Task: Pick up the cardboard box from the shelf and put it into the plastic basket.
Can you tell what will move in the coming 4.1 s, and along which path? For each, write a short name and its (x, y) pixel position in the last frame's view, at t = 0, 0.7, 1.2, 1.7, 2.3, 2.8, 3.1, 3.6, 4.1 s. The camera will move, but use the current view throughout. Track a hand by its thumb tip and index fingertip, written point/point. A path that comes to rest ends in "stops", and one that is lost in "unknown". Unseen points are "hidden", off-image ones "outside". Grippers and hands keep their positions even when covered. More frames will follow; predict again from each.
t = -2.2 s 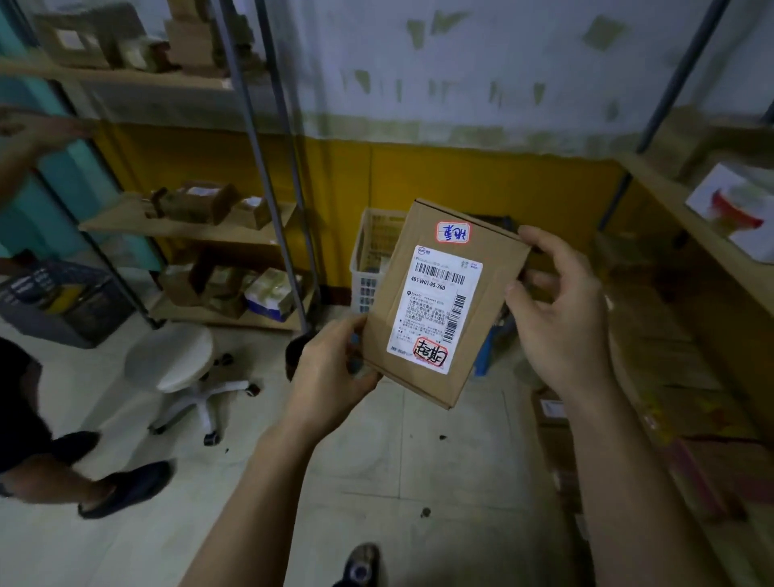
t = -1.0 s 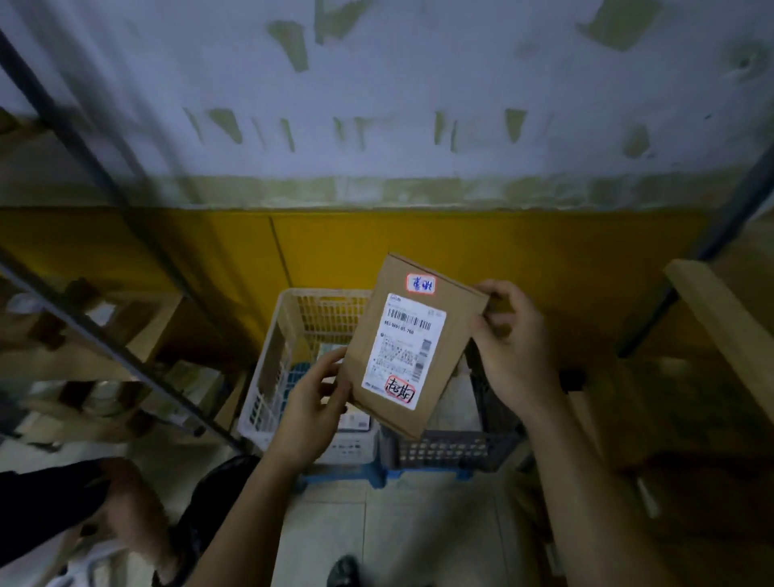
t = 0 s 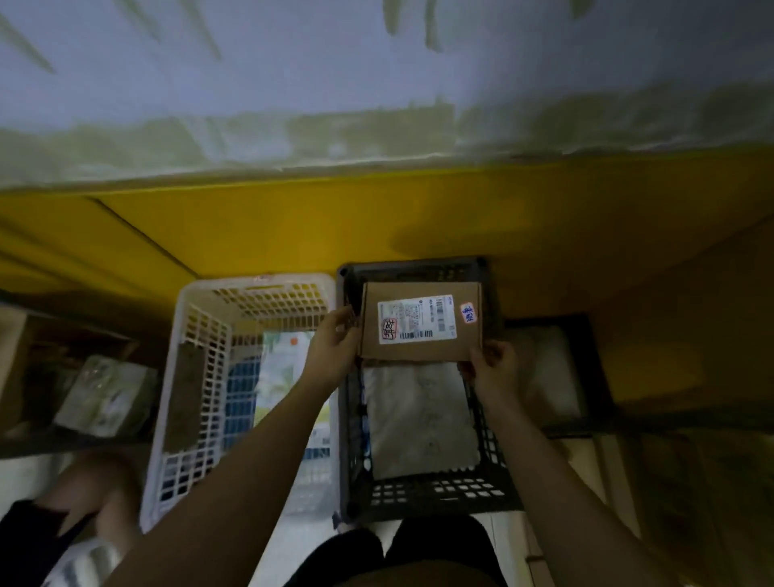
flat cardboard box with label and stickers: (421, 321) (397, 327) (394, 327) (391, 335) (391, 335) hidden hidden hidden hidden
left hand: (360, 323)/(349, 307) (354, 369)/(322, 334) (354, 373)/(325, 334) (337, 316)/(335, 268) (396, 360)/(434, 298) outside unknown
right hand: (470, 345)/(479, 341) (428, 337)/(427, 336) (423, 338)/(417, 325) (440, 332)/(437, 296) (549, 456)/(605, 403) unknown

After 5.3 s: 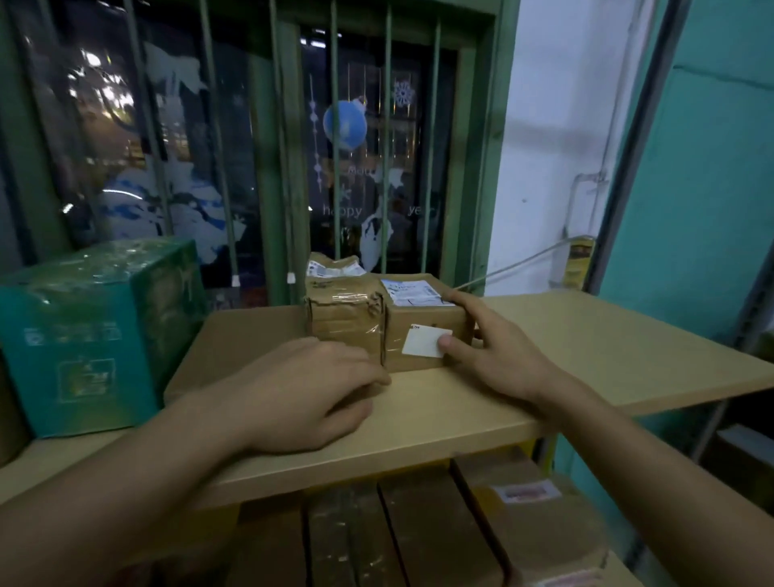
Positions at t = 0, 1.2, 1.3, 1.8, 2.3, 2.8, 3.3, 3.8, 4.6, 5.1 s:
small cardboard box with white sticker: (421, 322) (553, 289) (575, 296) (601, 279) (533, 286) (524, 319) (529, 313) (529, 313) (529, 313) (482, 315)
crumpled taped cardboard box: (343, 309) (343, 309) (343, 309) (343, 309) (343, 309) (343, 309) (345, 321) (366, 253) (390, 308) (409, 314)
left hand: (383, 397)/(400, 376) (519, 329)/(474, 292) (541, 327)/(492, 287) (538, 257)/(534, 278) (468, 300)/(447, 271) (460, 347)/(441, 310) (326, 308)/(317, 269) (355, 183)/(338, 186) (382, 330)/(376, 267) (398, 327)/(389, 274)
right hand: (442, 337)/(442, 289) (555, 355)/(560, 288) (570, 332)/(571, 277) (589, 234)/(568, 240) (506, 291)/(511, 254) (492, 338)/(496, 295) (380, 331)/(360, 274) (407, 189)/(393, 176) (418, 317)/(412, 277) (463, 350)/(448, 281)

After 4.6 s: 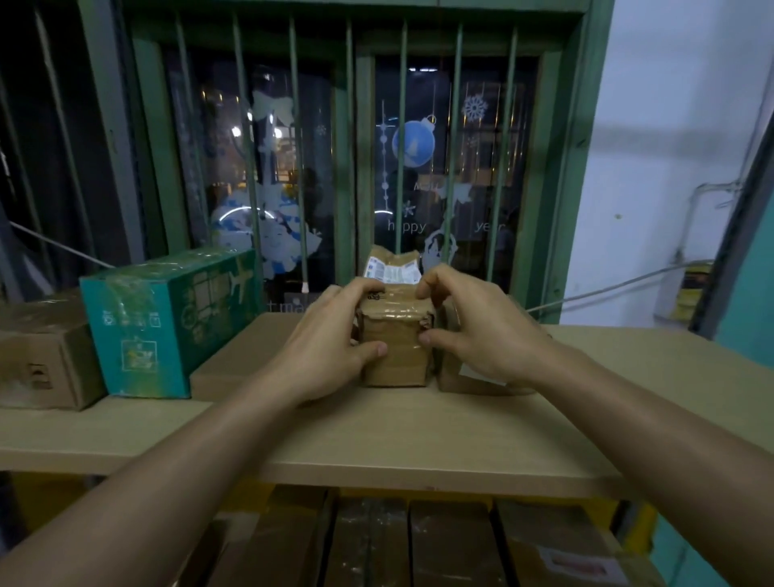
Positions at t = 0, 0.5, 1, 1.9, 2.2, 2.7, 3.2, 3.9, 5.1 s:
small cardboard box with white sticker: (474, 369) (488, 342) (492, 342) (492, 342) (492, 342) (492, 342) (492, 342) (492, 342) hidden
crumpled taped cardboard box: (394, 324) (414, 332) (418, 326) (418, 326) (418, 326) (418, 326) (418, 326) (418, 326) hidden
flat cardboard box with adjacent stickers: (246, 358) (246, 358) (246, 358) (178, 347) (166, 329) (171, 317) (209, 369) (87, 518) hidden
left hand: (385, 345)/(386, 282) (403, 345)/(401, 290) (306, 429)/(297, 353) (52, 378)/(45, 315) (2, 368)/(7, 319) (7, 383)/(27, 355) (42, 439)/outside outside unknown
right hand: (421, 337)/(419, 294) (477, 379)/(474, 302) (353, 362)/(339, 278) (258, 329)/(208, 280) (246, 304)/(249, 213) (265, 322)/(260, 239) (321, 364)/(324, 279) (288, 491)/(315, 463) unknown

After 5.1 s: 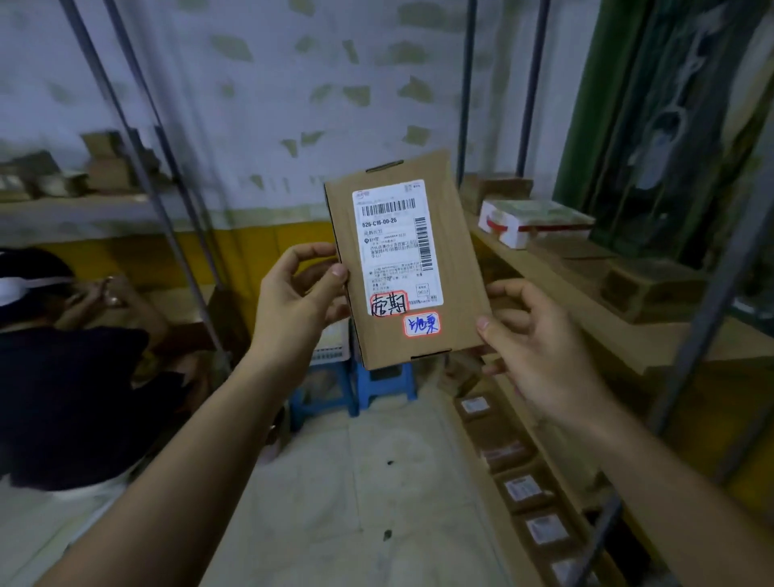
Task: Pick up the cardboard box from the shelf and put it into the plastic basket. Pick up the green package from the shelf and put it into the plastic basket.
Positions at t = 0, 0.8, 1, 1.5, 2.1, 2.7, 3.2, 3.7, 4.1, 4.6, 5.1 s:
flat cardboard box with adjacent stickers: (405, 260) (380, 261) (378, 261) (370, 250) (376, 246) (371, 292) (366, 298) (362, 288) (362, 288) (362, 288) hidden
left hand: (339, 266)/(337, 253) (355, 263)/(351, 251) (353, 263)/(351, 253) (349, 237)/(353, 229) (349, 249)/(345, 247) (353, 285)/(338, 286) (349, 295)/(337, 288) (345, 271)/(339, 265) (343, 227)/(342, 220) (387, 210)/(399, 200) (472, 234)/(503, 221)
right hand: (478, 316)/(483, 291) (415, 278)/(418, 265) (406, 275)/(410, 264) (381, 249)/(381, 246) (380, 250)/(380, 249) (368, 296)/(369, 297) (366, 301)/(366, 307) (370, 270)/(374, 273) (379, 226)/(384, 223) (426, 209)/(439, 200) (508, 250)/(551, 229)

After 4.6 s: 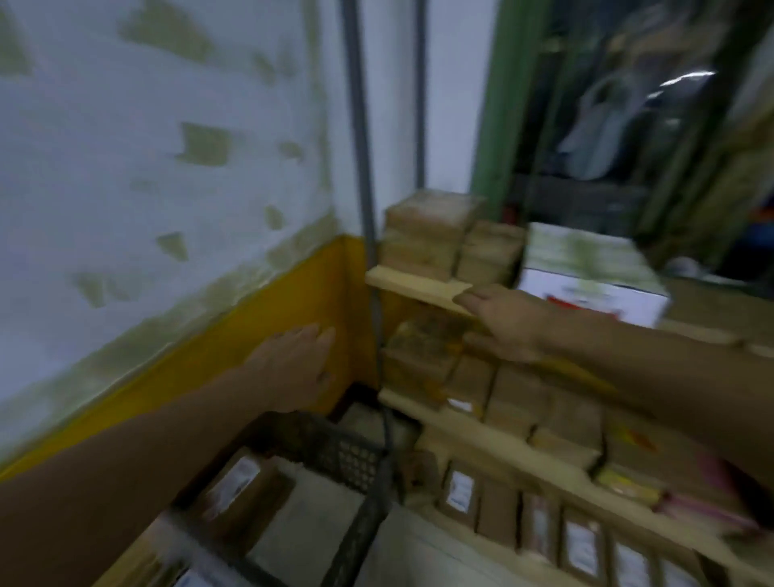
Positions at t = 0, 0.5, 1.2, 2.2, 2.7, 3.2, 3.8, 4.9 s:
left hand: (336, 368)/(335, 322) outside unknown
right hand: (463, 332)/(457, 294) outside unknown

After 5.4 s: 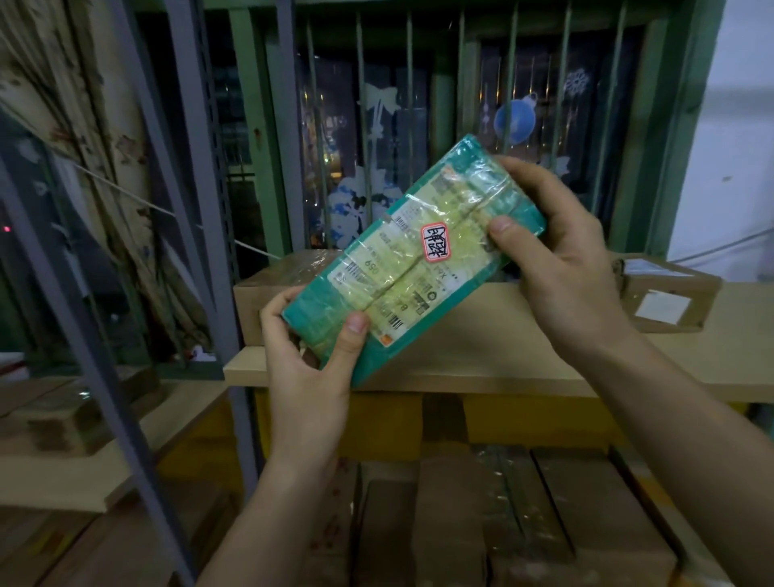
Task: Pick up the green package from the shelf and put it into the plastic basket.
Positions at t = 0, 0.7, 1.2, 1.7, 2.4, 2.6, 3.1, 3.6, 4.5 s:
green taped package: (414, 260) (165, 325) outside outside outside outside outside outside outside
left hand: (361, 318)/(319, 288) (93, 425)/(68, 402) outside unknown
right hand: (496, 218)/(491, 169) (222, 249)/(231, 209) outside outside outside outside outside outside outside

